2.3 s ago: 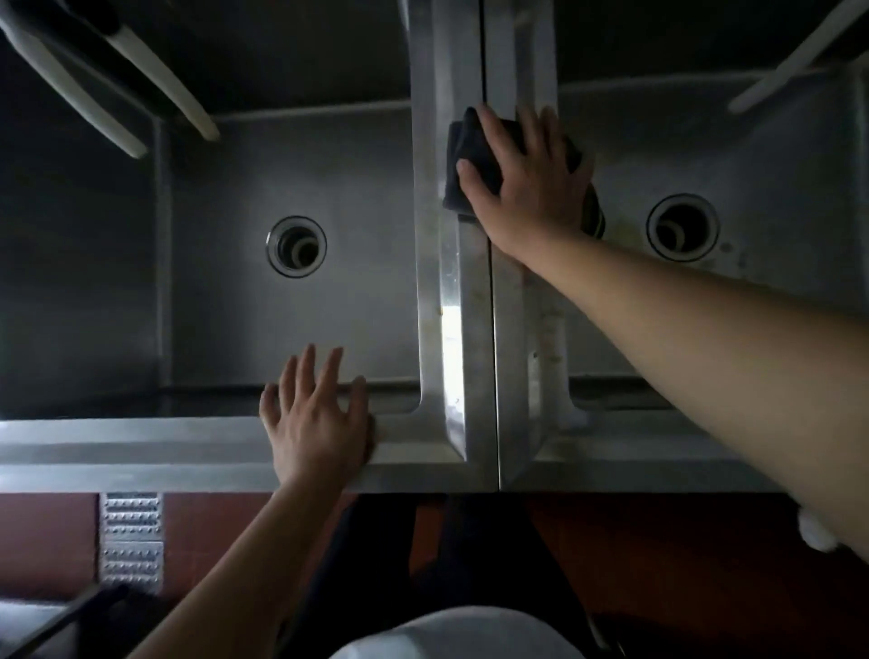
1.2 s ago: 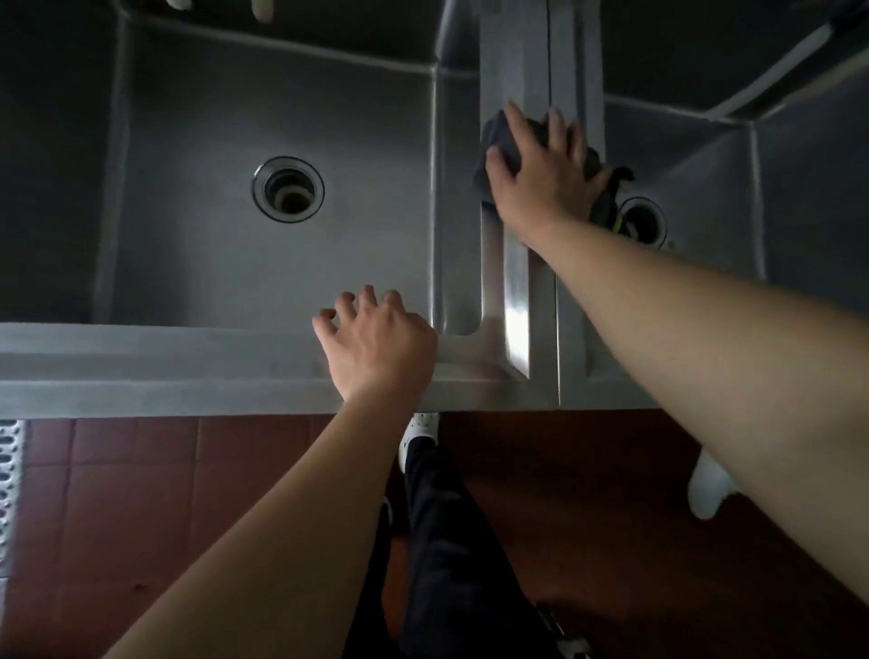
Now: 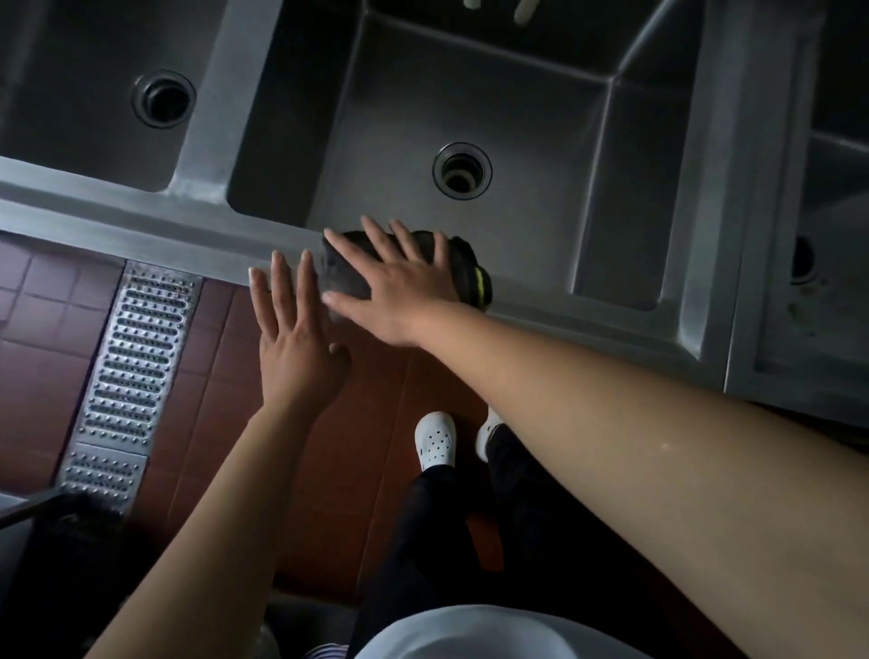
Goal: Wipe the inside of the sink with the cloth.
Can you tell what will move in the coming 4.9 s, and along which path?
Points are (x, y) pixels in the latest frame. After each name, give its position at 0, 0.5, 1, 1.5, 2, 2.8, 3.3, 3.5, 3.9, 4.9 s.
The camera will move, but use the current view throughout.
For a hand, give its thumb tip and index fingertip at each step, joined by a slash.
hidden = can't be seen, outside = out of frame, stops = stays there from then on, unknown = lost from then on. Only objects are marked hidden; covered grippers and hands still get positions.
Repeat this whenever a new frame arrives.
dark gray folded cloth: (405, 269) (609, 343) (723, 384) (748, 377) outside (692, 157) (666, 280) (669, 256) (695, 169) (649, 316)
left hand: (332, 349)/(298, 256) (357, 321)/(311, 249) (639, 374)/(636, 307) (788, 375)/(780, 309) (806, 167)/(795, 99) outside outside outside (801, 0)/outside (826, 132)/(817, 70)
right hand: (324, 287)/(330, 225) (576, 382)/(579, 291) (744, 437)/(769, 351) (851, 406)/(829, 354) outside (710, 139)/(716, 115) (694, 260)/(688, 237) (694, 233)/(693, 208) (702, 133)/(713, 112) (677, 310)/(679, 279)

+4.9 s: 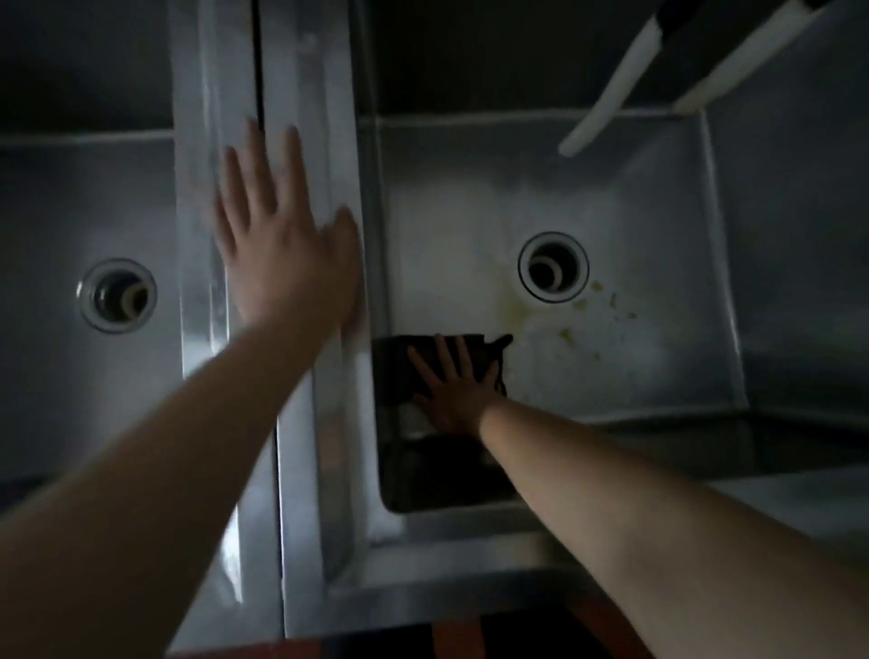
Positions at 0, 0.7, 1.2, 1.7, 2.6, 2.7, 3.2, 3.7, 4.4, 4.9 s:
dark gray folded cloth: (441, 370) (448, 276) (468, 404) (496, 341) (459, 373) (465, 371) (465, 371) (426, 345) (523, 233) (546, 172)
left hand: (348, 212)/(290, 133) (394, 295)/(333, 222) (389, 300)/(335, 220) (388, 302)/(338, 217) (384, 298)/(340, 214) (386, 295)/(342, 212) (541, 338)/(525, 285) (461, 300)/(416, 308) (546, 245)/(565, 221) (578, 173)/(584, 145)
right hand: (411, 395)/(413, 349) (408, 300)/(420, 253) (468, 438)/(437, 421) (499, 362)/(476, 335) (469, 366)/(456, 322) (521, 300)/(530, 257) (603, 363)/(678, 293) (599, 373)/(667, 293) (598, 365)/(666, 292) (601, 363)/(669, 292)

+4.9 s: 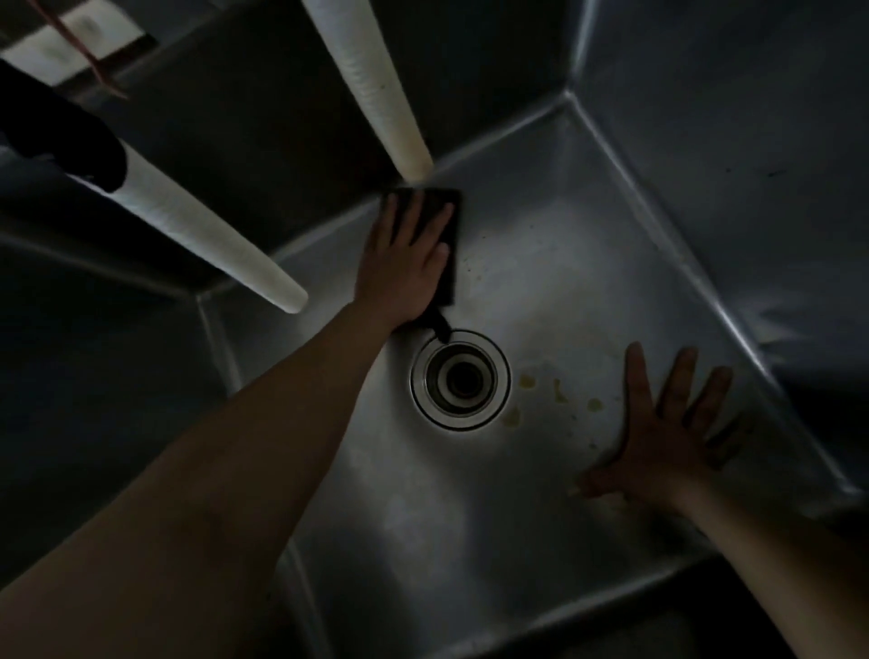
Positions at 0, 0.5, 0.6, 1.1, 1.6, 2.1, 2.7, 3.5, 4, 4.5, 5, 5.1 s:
dark gray folded cloth: (417, 253) (516, 323) (481, 273) (575, 205) (593, 245) (608, 245) (608, 245) (707, 484) (541, 396) (651, 462) (558, 276) (625, 264)
left hand: (439, 248)/(438, 207) (531, 345)/(557, 306) (503, 280)/(513, 239) (620, 202)/(602, 150) (646, 252)/(625, 189) (531, 419)/(505, 325) (594, 316)/(571, 246) (740, 558)/(778, 511) (573, 419)/(555, 370) (697, 521)/(705, 456) (610, 279)/(568, 237) (686, 270)/(640, 224)
right hand: (558, 509)/(630, 351) (558, 505)/(632, 351) (561, 509)/(632, 352) (562, 501)/(636, 348) (559, 494)/(633, 348) (638, 456)/(634, 388) outside outside outside outside outside outside

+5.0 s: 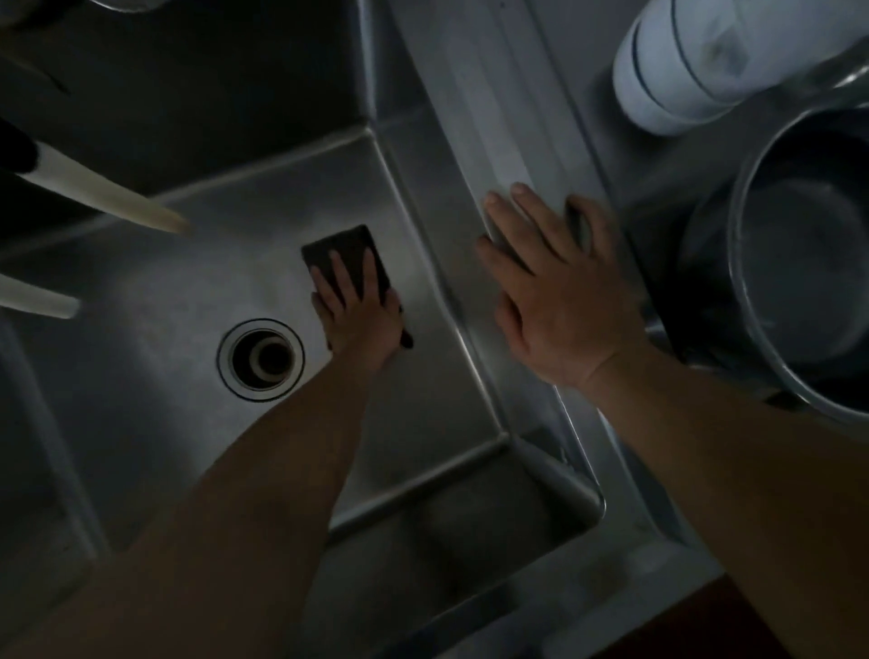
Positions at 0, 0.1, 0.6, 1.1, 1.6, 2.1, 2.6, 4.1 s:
dark gray folded cloth: (350, 283) (400, 279) (451, 423) (356, 462) (190, 389) (147, 498) (286, 440) (159, 432)
left hand: (387, 290)/(360, 252) (437, 290)/(412, 251) (454, 469)/(475, 433) (358, 506)/(377, 463) (226, 407)/(205, 364) (182, 487)/(125, 481) (335, 427)/(283, 410) outside
right hand: (502, 297)/(489, 241) (503, 296)/(491, 243) (505, 292)/(492, 247) (508, 314)/(457, 257) (337, 475)/(334, 417) (331, 473)/(344, 409) (355, 419)/(369, 375) (190, 467)/(143, 464)

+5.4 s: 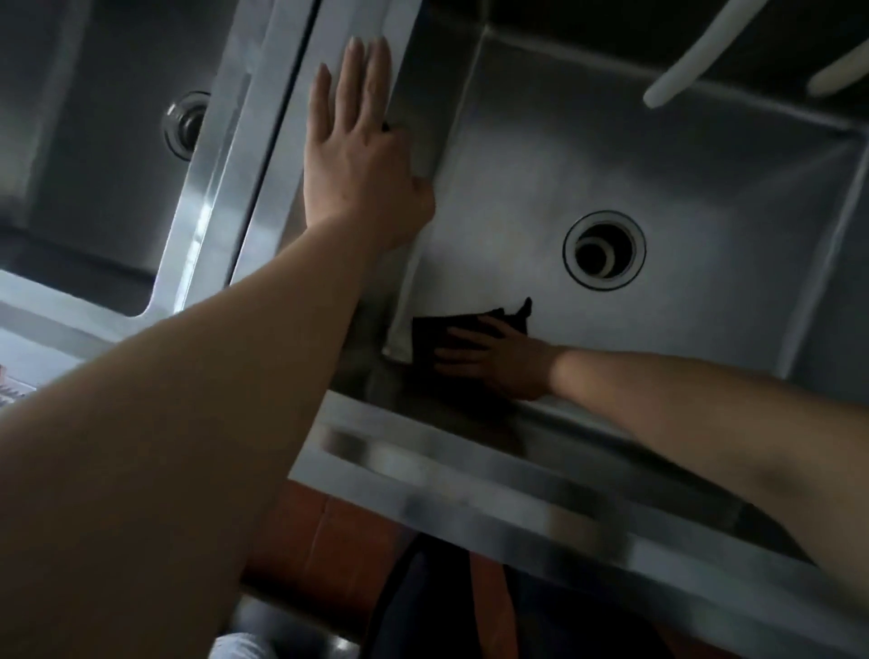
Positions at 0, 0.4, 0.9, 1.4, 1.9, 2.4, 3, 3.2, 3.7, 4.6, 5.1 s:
dark gray folded cloth: (468, 349) (598, 395) (595, 393) (679, 328) (706, 157) (576, 213) (700, 330) (787, 167) (715, 261) (757, 311) (642, 434)
left hand: (418, 172)/(395, 164) (424, 178)/(390, 145) (523, 348)/(530, 328) (519, 314)/(472, 245) (534, 321)/(475, 247) (521, 336)/(475, 247) (525, 350)/(480, 248) (527, 352)/(484, 246) (531, 352)/(487, 242) (537, 349)/(486, 243) (528, 355)/(482, 246)
right hand: (484, 376)/(441, 363) (606, 427)/(561, 402) (597, 401)/(601, 360) (664, 331)/(658, 318) (660, 182)/(694, 125) (549, 252)/(537, 205) (691, 312)/(672, 320) (778, 155)/(763, 166) (643, 294)/(675, 261) (711, 334)/(726, 286) (641, 432)/(615, 409)

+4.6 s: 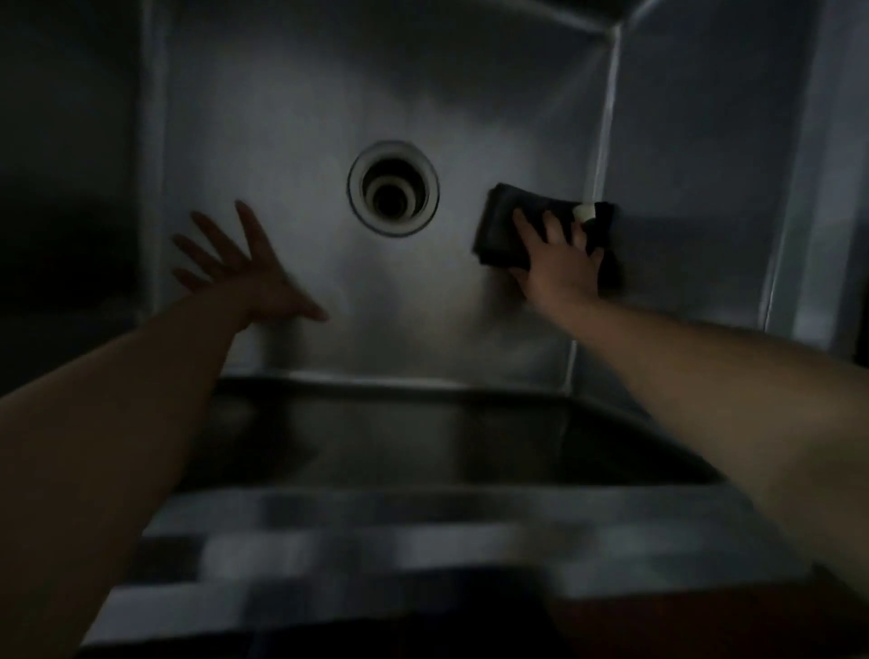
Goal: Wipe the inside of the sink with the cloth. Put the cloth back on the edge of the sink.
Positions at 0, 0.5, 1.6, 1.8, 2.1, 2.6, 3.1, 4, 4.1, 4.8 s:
dark gray folded cloth: (543, 234) (461, 387) outside outside outside outside outside hidden hidden hidden
left hand: (337, 322)/(241, 202) (333, 330)/(241, 207) (739, 655)/(702, 600) outside (730, 614)/(768, 554) outside/(692, 550) outside unknown
right hand: (516, 265)/(520, 212) (467, 382)/(442, 363) outside outside outside/(720, 594) outside/(700, 590) outside unknown

